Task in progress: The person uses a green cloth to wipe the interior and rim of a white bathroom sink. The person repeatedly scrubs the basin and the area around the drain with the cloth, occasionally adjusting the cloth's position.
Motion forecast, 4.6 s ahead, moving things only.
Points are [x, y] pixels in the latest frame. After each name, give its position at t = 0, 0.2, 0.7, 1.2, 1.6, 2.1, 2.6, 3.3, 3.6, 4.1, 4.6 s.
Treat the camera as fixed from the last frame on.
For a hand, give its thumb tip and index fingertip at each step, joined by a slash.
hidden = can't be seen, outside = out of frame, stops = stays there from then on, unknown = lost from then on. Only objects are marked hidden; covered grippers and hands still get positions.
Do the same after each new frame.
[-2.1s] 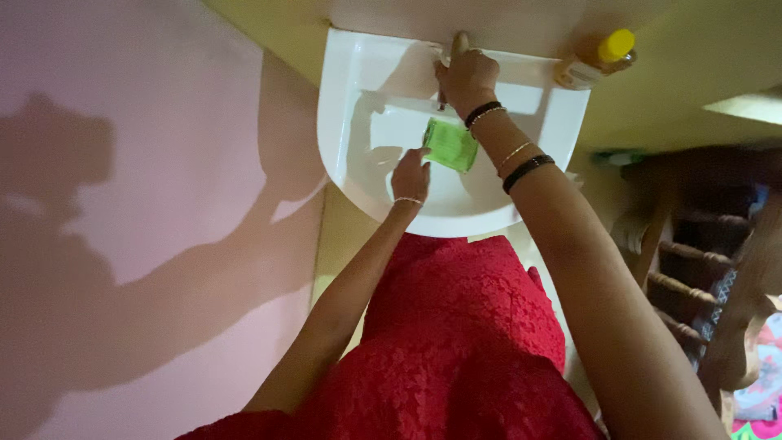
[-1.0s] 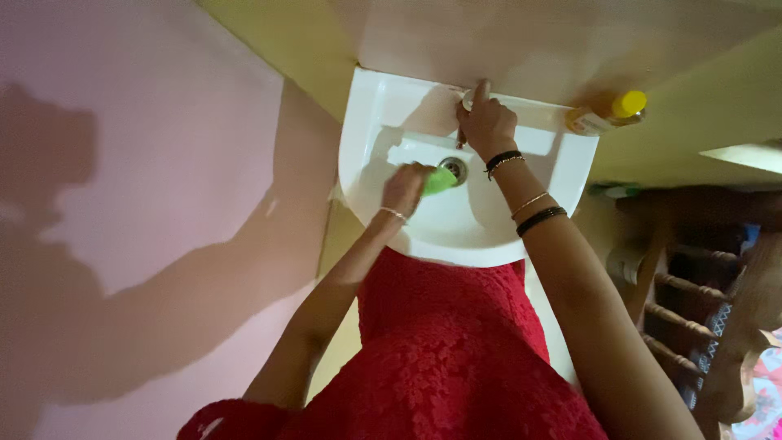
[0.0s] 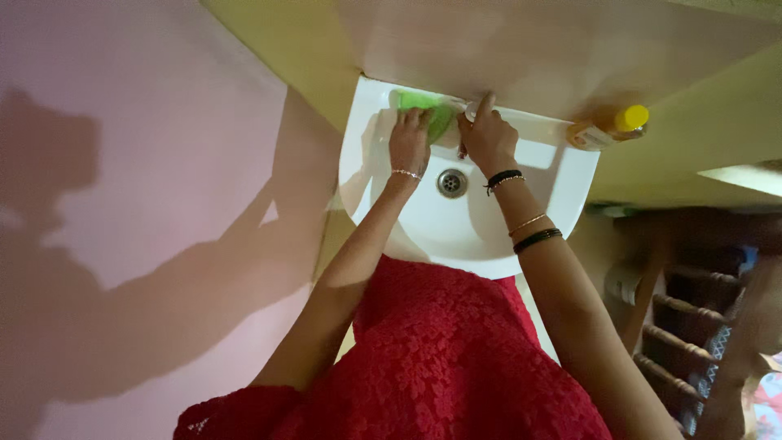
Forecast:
green cloth: [424, 111] [427, 125] [428, 140] [421, 191] [429, 211] [427, 159] [428, 135] [459, 175] [448, 178] [427, 152] [443, 123]
left hand: [416, 129]/[423, 110] [420, 143]/[432, 125] [424, 156]/[431, 137] [416, 204]/[417, 189] [420, 223]/[422, 209] [417, 167]/[421, 150] [426, 152]/[421, 131] [455, 179]/[450, 166] [446, 185]/[436, 176] [421, 166]/[410, 152] [452, 141]/[447, 129]
right hand: [458, 117]/[495, 92] [458, 120]/[491, 94] [461, 121]/[472, 105] [459, 130]/[481, 103] [464, 157]/[478, 113] [464, 149]/[478, 116] [461, 144]/[479, 101] [472, 143]/[467, 118] [458, 148]/[476, 111] [457, 148]/[474, 114] [470, 138]/[474, 100]

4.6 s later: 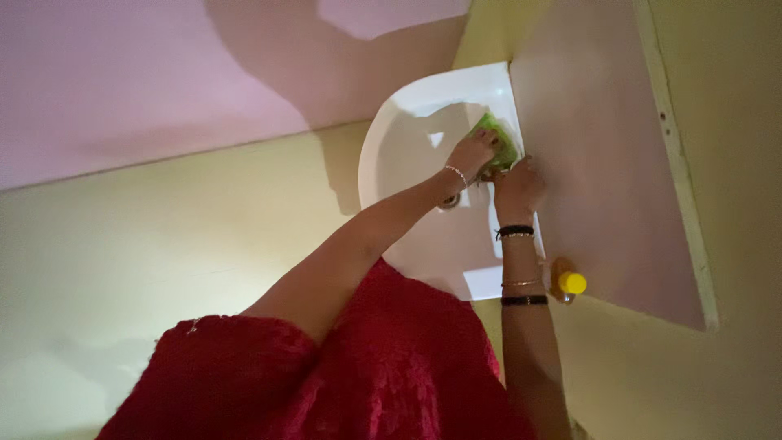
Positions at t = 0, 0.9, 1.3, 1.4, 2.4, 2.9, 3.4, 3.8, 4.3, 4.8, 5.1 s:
green cloth: [497, 141] [452, 91] [401, 118] [395, 129] [436, 282] [475, 274] [397, 227] [396, 164] [392, 155] [401, 147] [400, 156]
left hand: [485, 158]/[493, 147] [450, 99]/[464, 88] [388, 134]/[405, 120] [387, 142]/[401, 129] [422, 287]/[437, 278] [458, 286]/[476, 276] [386, 240]/[398, 225] [394, 176]/[399, 167] [395, 168]/[401, 159] [402, 165]/[408, 155] [401, 173]/[408, 163]
right hand: [496, 171]/[531, 156] [499, 174]/[540, 167] [498, 167]/[540, 157] [497, 162]/[540, 151] [489, 164]/[526, 165] [486, 159]/[524, 154] [490, 159]/[526, 155] [495, 171]/[538, 159] [470, 205]/[500, 175] [457, 202]/[485, 174] [456, 196]/[480, 169]

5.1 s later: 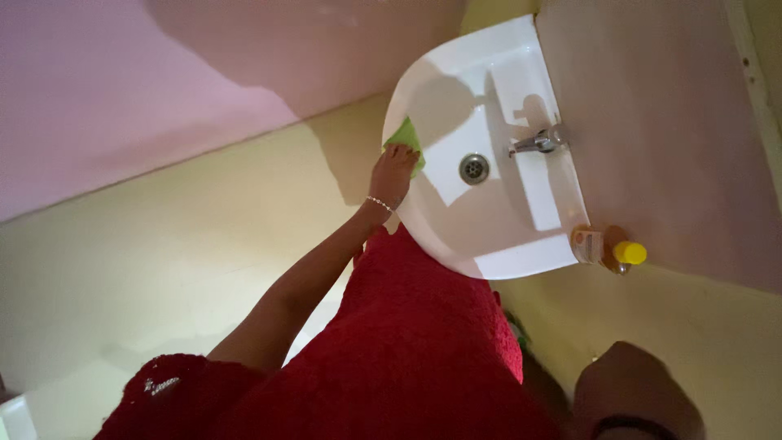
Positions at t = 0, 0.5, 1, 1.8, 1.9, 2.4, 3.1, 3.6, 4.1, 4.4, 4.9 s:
green cloth: [406, 145] [409, 150] [404, 128] [414, 147] [416, 174] [463, 269] [471, 266] [408, 118] [411, 143] [441, 123] [511, 75]
left hand: [408, 165]/[415, 153] [409, 168]/[413, 153] [409, 156]/[408, 138] [407, 161]/[413, 149] [410, 185]/[417, 172] [452, 274]/[460, 261] [455, 266]/[472, 256] [411, 137]/[412, 128] [403, 156]/[407, 151] [409, 155]/[414, 150] [499, 84]/[507, 70]
right hand: [472, 192]/[498, 156] [472, 180]/[485, 147] [529, 130]/[553, 111] [561, 126]/[573, 125] [557, 129]/[570, 131] [538, 128]/[555, 122] [531, 143]/[547, 126] [526, 141]/[566, 124] [527, 133]/[569, 122] [528, 126]/[570, 120] [529, 124]/[572, 117]

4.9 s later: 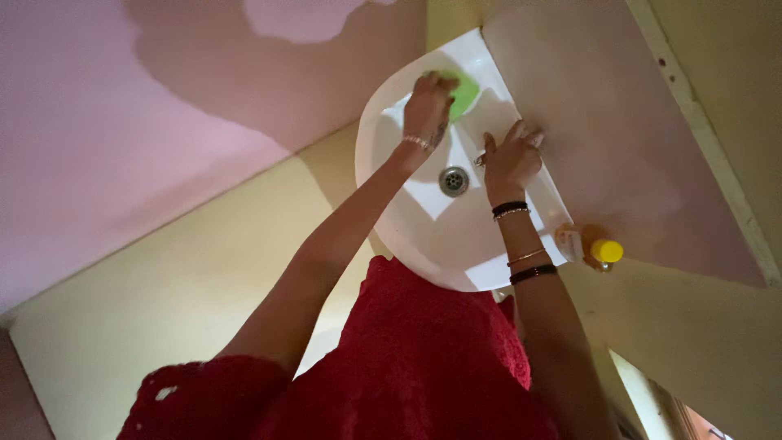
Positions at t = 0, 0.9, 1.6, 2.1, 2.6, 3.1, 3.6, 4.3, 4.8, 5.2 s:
green cloth: [459, 94] [415, 82] [401, 225] [384, 191] [422, 249] [379, 157] [460, 271] [494, 273] [505, 271] [484, 283]
left hand: [450, 104]/[455, 90] [405, 88]/[413, 77] [394, 232]/[397, 216] [381, 199]/[384, 189] [422, 249]/[416, 238] [392, 181]/[393, 171] [449, 276]/[459, 264] [485, 285]/[488, 254] [498, 274]/[510, 248] [475, 292]/[488, 281]
right hand: [488, 133]/[527, 119] [487, 132]/[529, 118] [488, 141]/[528, 122] [486, 145]/[527, 124] [487, 143]/[528, 125] [484, 147]/[523, 126] [480, 151]/[517, 132] [481, 146]/[519, 131] [482, 143]/[516, 140] [480, 144]/[513, 133]

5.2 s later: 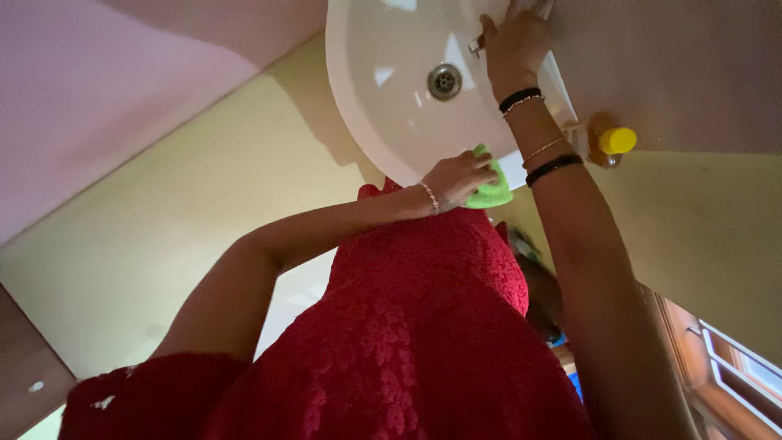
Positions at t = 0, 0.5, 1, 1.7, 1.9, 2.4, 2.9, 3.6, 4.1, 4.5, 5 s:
green cloth: [489, 182] [485, 192] [382, 130] [518, 158] [508, 163] [390, 129] [352, 37] outside outside outside outside
left hand: [479, 192]/[493, 180] [469, 198]/[485, 197] [368, 137]/[383, 132] [514, 160]/[520, 132] [496, 171]/[513, 151] [381, 138]/[390, 129] [340, 55]/[352, 39] outside outside outside outside
right hand: [487, 12]/outside [485, 12]/[526, 6] [488, 12]/[523, 22] [491, 15]/[532, 12] [494, 12]/[532, 16] [496, 12]/outside [497, 6]/outside outside outside outside outside

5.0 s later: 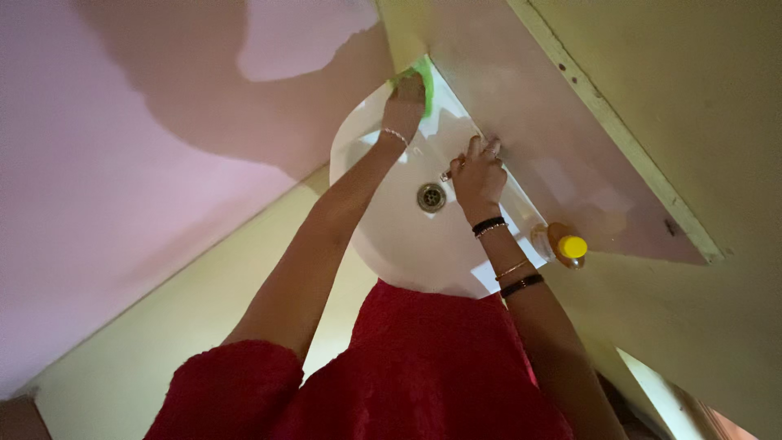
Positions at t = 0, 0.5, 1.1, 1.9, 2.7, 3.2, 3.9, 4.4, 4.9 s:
green cloth: [418, 82] [390, 99] [343, 160] [365, 222] [345, 169] [388, 273] [489, 267] [443, 295] [490, 268]
left hand: [410, 96]/[416, 74] [382, 107]/[380, 91] [344, 183]/[339, 158] [358, 233]/[361, 223] [350, 185]/[338, 165] [390, 290]/[391, 271] [490, 279]/[490, 257] [440, 303]/[441, 284] [482, 278]/[484, 256]
right hand: [461, 156]/[479, 142] [464, 154]/[483, 137] [459, 155]/[480, 141] [460, 155]/[483, 140] [460, 159]/[485, 141] [449, 154]/[468, 161] [452, 159]/[475, 164] [457, 165]/[480, 145] [459, 157]/[482, 135]

